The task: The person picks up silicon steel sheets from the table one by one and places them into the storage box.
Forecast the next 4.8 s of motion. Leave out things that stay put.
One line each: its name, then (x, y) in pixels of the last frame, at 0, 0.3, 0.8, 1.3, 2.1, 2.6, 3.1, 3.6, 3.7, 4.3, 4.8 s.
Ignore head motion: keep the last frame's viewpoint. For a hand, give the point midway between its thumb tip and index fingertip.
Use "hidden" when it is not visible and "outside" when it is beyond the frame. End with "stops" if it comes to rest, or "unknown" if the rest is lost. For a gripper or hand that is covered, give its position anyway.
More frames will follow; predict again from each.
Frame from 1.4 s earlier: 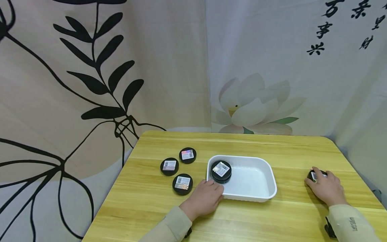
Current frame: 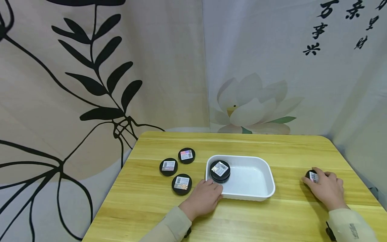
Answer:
black round disc with label: (314, 177) (313, 178) (310, 175) (308, 175) (302, 174) (299, 173) (297, 173) (293, 173) (292, 172) (282, 169) (276, 168)
right hand: (305, 171) (304, 171) (301, 170) (298, 170) (292, 169) (289, 168) (286, 168) (283, 168) (282, 168) (271, 165) (266, 165)

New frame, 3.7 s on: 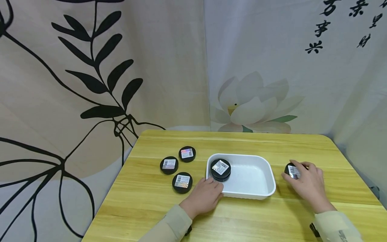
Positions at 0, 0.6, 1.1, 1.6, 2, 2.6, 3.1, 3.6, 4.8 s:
black round disc with label: (293, 171) (283, 168) (277, 167) (273, 166) (271, 165) (262, 167) (257, 165) (250, 163) (234, 163)
right hand: (283, 167) (272, 164) (266, 164) (262, 164) (259, 162) (252, 166) (246, 164) (239, 163) (224, 165)

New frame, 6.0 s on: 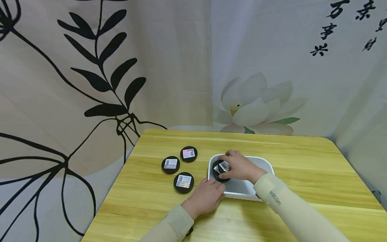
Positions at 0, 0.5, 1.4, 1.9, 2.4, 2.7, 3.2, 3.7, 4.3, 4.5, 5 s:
right hand: (215, 168) (213, 167) (210, 169) (210, 167) (217, 165) (222, 166) (231, 169) (235, 172) (241, 178) (244, 182) (249, 190)

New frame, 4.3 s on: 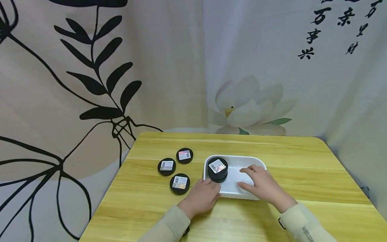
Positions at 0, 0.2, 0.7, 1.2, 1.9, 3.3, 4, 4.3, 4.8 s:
left hand: (215, 193) (215, 193) (214, 194) (214, 194) (215, 194) (209, 189) (195, 183) (189, 182) (182, 182)
right hand: (235, 177) (238, 180) (243, 189) (245, 196) (248, 200) stops

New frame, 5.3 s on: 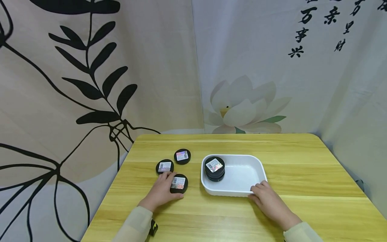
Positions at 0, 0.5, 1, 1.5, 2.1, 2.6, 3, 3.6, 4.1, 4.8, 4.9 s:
black round disc with label: (178, 184) (178, 184) (179, 184) (180, 184) (183, 184) (185, 180) (189, 175) (195, 172) (198, 170) (206, 166) (207, 165)
left hand: (177, 183) (175, 185) (176, 184) (177, 184) (179, 184) (180, 179) (185, 175) (189, 172) (193, 169) (201, 165) (202, 164)

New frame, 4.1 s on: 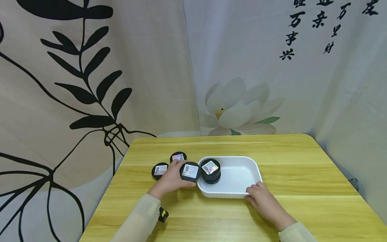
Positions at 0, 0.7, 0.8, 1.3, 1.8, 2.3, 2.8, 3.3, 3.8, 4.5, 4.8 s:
black round disc with label: (190, 172) (199, 168) (200, 167) (208, 162) (215, 162) (222, 159) (228, 159) (230, 160) (232, 162) (235, 168) (238, 170)
left hand: (189, 172) (197, 167) (198, 166) (205, 162) (213, 162) (220, 159) (225, 159) (228, 160) (230, 162) (233, 169) (235, 171)

